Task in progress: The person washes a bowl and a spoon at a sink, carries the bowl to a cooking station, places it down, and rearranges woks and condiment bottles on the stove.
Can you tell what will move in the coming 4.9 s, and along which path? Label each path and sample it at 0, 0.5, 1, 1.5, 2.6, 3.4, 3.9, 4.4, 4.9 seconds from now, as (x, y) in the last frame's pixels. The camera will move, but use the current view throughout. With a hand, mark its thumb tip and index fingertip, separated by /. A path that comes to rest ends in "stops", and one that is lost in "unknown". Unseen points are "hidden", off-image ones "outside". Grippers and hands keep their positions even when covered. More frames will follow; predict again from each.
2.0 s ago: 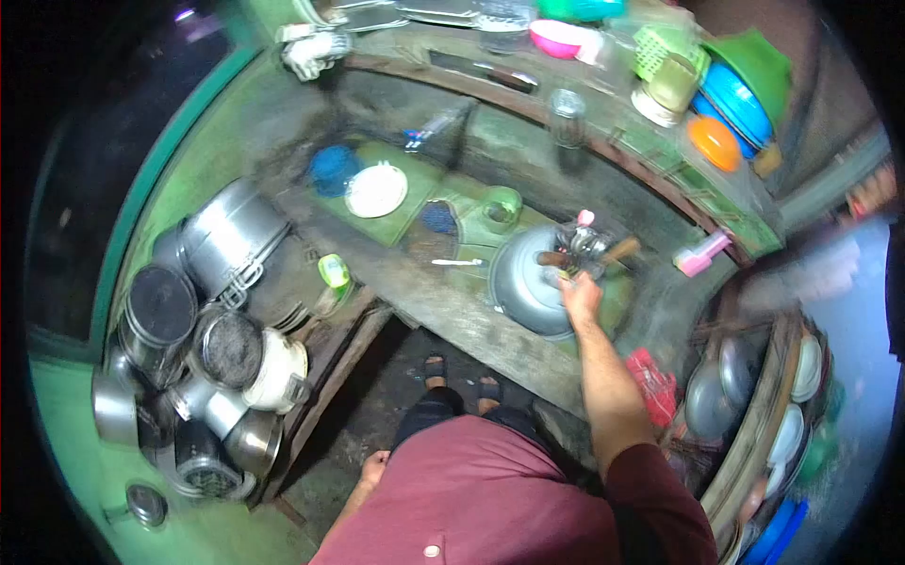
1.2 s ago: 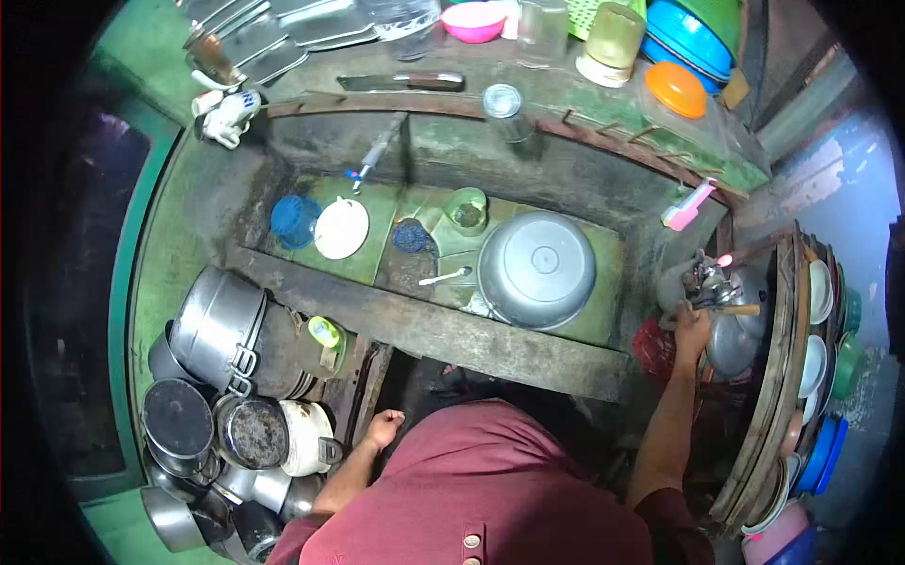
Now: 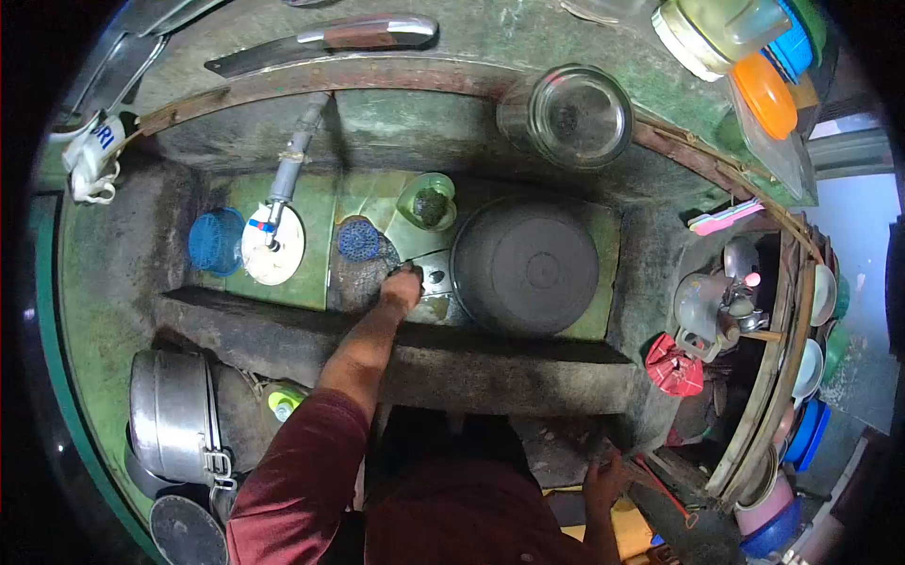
metal spoon: (421, 277) (388, 250) (378, 246) (365, 240) (341, 397) (339, 394) (307, 370) (319, 321) (330, 284)
small green bowl: (427, 202) (427, 202) (422, 204) (407, 235) (436, 401) (435, 412) (354, 358) (385, 275) (383, 275)
large grey basin: (525, 266) (525, 266) (514, 265) (521, 263) (528, 263) (558, 265) (549, 262) stops
dark green scouring pad: (428, 206) (428, 206) (427, 207) (416, 222) (433, 369) (429, 379) (361, 356) (392, 276) (390, 276)
left hand: (417, 285)/(414, 279) (391, 244)/(393, 250) (409, 224)/(398, 229) (381, 251)/(371, 240) (360, 432)/(322, 406) (358, 436)/(325, 408) (315, 377)/(294, 355) (367, 283)/(350, 279) (326, 277)/(327, 268)
right hand: (597, 457)/(606, 453) (607, 329)/(613, 322) (585, 284)/(582, 283) (590, 277)/(588, 278) (509, 353)/(505, 341) (617, 296)/(632, 281) (614, 284)/(627, 275) (356, 284)/(343, 253) (267, 236)/(254, 229)

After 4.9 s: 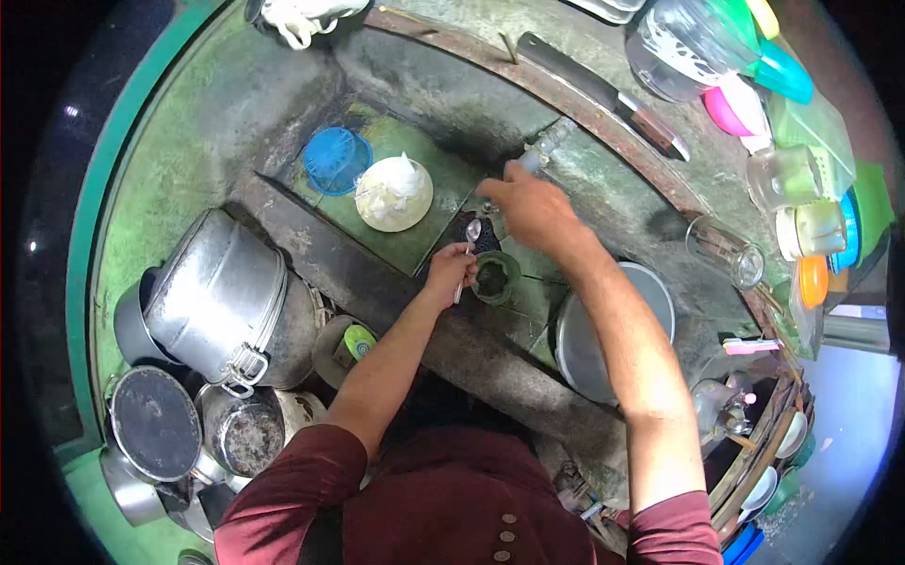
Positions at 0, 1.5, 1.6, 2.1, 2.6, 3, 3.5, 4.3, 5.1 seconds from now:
metal spoon: (465, 260) (472, 248) (461, 261) (457, 256) (545, 373) (588, 431) (612, 441) hidden hidden
small green bowl: (495, 277) (495, 277) (495, 277) (495, 277) (495, 277) (495, 274) (475, 240) (456, 244) (438, 228)
dark green scouring pad: (492, 278) (492, 278) (492, 278) (492, 278) (492, 278) (493, 279) (474, 246) (460, 239) (481, 228)
left hand: (471, 253)/(472, 246) (511, 214)/(513, 195) (503, 207)/(508, 213) (472, 197)/(480, 199) (565, 308)/(564, 303) (505, 284)/(494, 273) (462, 244)/(461, 239) (430, 238)/(424, 224) (404, 231)/(394, 219)
right hand: (507, 201)/(492, 187) (568, 469)/(575, 457) (572, 468)/(579, 458) (572, 432)/(574, 419) (566, 399)/(582, 385) (590, 435)/(588, 438) (613, 440)/(631, 439) (440, 232)/(448, 223) (479, 209)/(471, 197)

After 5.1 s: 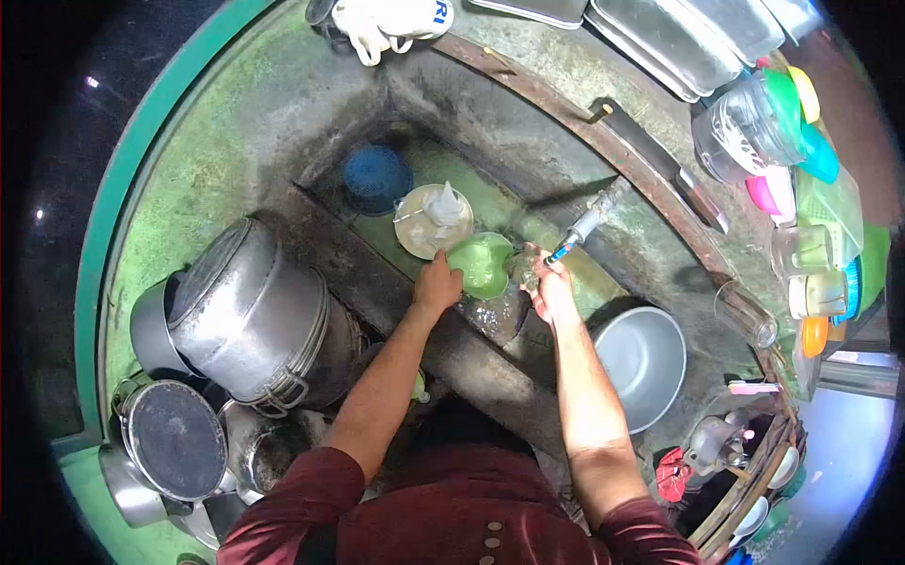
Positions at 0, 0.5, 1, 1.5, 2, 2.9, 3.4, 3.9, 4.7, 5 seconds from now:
small green bowl: (482, 264) (481, 257) (499, 273) (521, 279) (487, 294) (554, 372) (616, 465) (612, 478) stops
dark green scouring pad: (525, 268) (526, 266) (526, 272) (534, 315) hidden hidden (628, 483) (600, 477) stops
green dish soap bottle: (417, 384) (417, 384) (417, 384) (417, 384) (417, 384) (417, 384) (417, 384) (417, 384) (419, 429) (596, 494)
left hand: (455, 267)/(443, 252) (458, 263)/(442, 243) (480, 276)/(463, 251) (504, 284)/(493, 276) (548, 259)/(542, 245) (591, 366)/(584, 343) (591, 480)/(593, 465) (496, 452)/(506, 440) (421, 438)/(408, 419) (591, 522)/(592, 511)
right hand: (534, 255)/(528, 244) (527, 248)/(531, 242) (536, 239)/(525, 246) (529, 316)/(529, 308) (513, 300)/(515, 298) (595, 385)/(586, 385) (637, 488)/(642, 486) (590, 499)/(600, 493) (607, 520)/(607, 518) (607, 526)/(596, 496)

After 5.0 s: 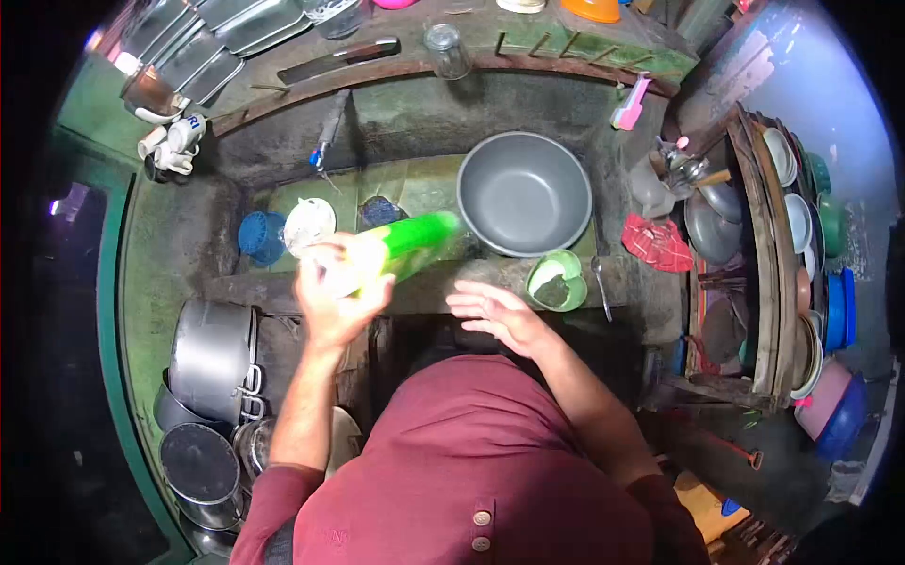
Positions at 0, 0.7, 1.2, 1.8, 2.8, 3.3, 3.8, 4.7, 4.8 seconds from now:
small green bowl: (557, 281) (557, 281) (557, 281) (557, 281) (557, 281) (557, 281) (499, 250) (321, 186) (329, 180)
dark green scouring pad: (552, 291) (552, 291) (552, 291) (552, 291) (552, 291) (552, 291) (505, 260) (332, 192) (339, 189)
green dish soap bottle: (389, 250) (620, 267) (625, 259) (631, 248) (568, 282) (385, 337) (303, 336) hidden hidden
left hand: (394, 274)/(354, 252) (398, 334)/(393, 329) (394, 351)/(390, 346) (402, 341)/(397, 337) (538, 316)/(536, 264) (401, 347)/(367, 330) (315, 339)/(292, 335) (309, 195)/(303, 204) (316, 191)/(317, 198)
right hand: (502, 296)/(472, 279) (629, 260)/(640, 234) (638, 250)/(650, 227) (642, 241)/(653, 219) (603, 255)/(577, 247) (503, 319)/(501, 291) (512, 277)/(517, 269) (332, 204)/(340, 195) (333, 200)/(338, 187)

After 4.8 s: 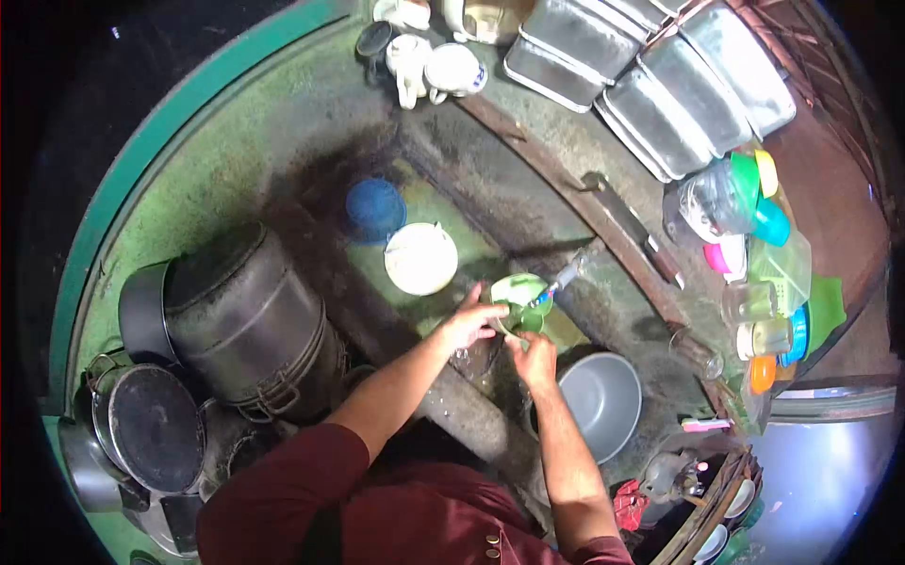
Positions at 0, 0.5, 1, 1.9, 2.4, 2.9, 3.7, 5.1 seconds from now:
right hand: (513, 335)/(524, 326) (495, 298)/(513, 282) (498, 315)/(516, 296) (511, 294)/(504, 302) (504, 302)/(513, 307) (505, 315)/(511, 307) (507, 311)/(512, 313) (501, 307)/(513, 300)

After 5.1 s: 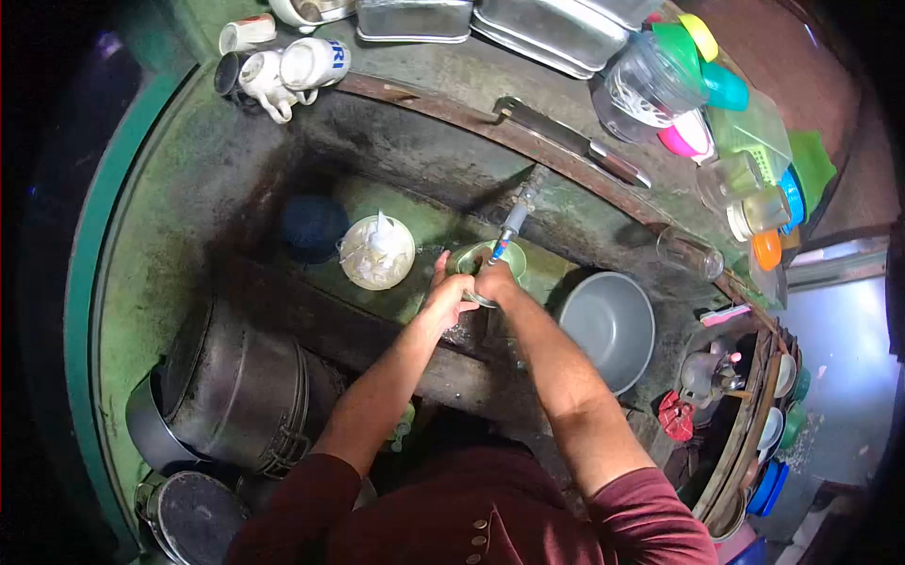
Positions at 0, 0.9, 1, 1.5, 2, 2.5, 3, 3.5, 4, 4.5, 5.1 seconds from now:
metal spoon: hidden (631, 421) (631, 421) (631, 421) (631, 421) (626, 432) (622, 425) (652, 415) (554, 407) (527, 406) (508, 389)
small green bowl: (489, 268) (493, 266) (494, 264) (480, 255) (498, 296) (602, 420) (619, 430) stops
dark green scouring pad: (477, 266) hidden hidden hidden (494, 300) (594, 420) (615, 430) (615, 430) (612, 428) (620, 430) (630, 434)
left hand: (473, 280)/(450, 250) (477, 282)/(454, 252) (478, 281)/(456, 251) (463, 274)/(463, 253) (484, 313)/(488, 293) (591, 427)/(595, 402) (598, 431)/(591, 415) (606, 430)/(603, 419) (577, 396)/(584, 397) (543, 402)/(548, 391) (523, 389)/(529, 374)
right hand: (466, 273)/(476, 260) (471, 274)/(481, 257) (468, 274)/(481, 257) (474, 277)/(473, 270) (573, 329)/(576, 332) (636, 443)/(638, 444) (627, 436)/(630, 435) (653, 432)/(655, 430) (611, 427)/(612, 418) (602, 425)/(604, 410) (636, 422)/(633, 415)

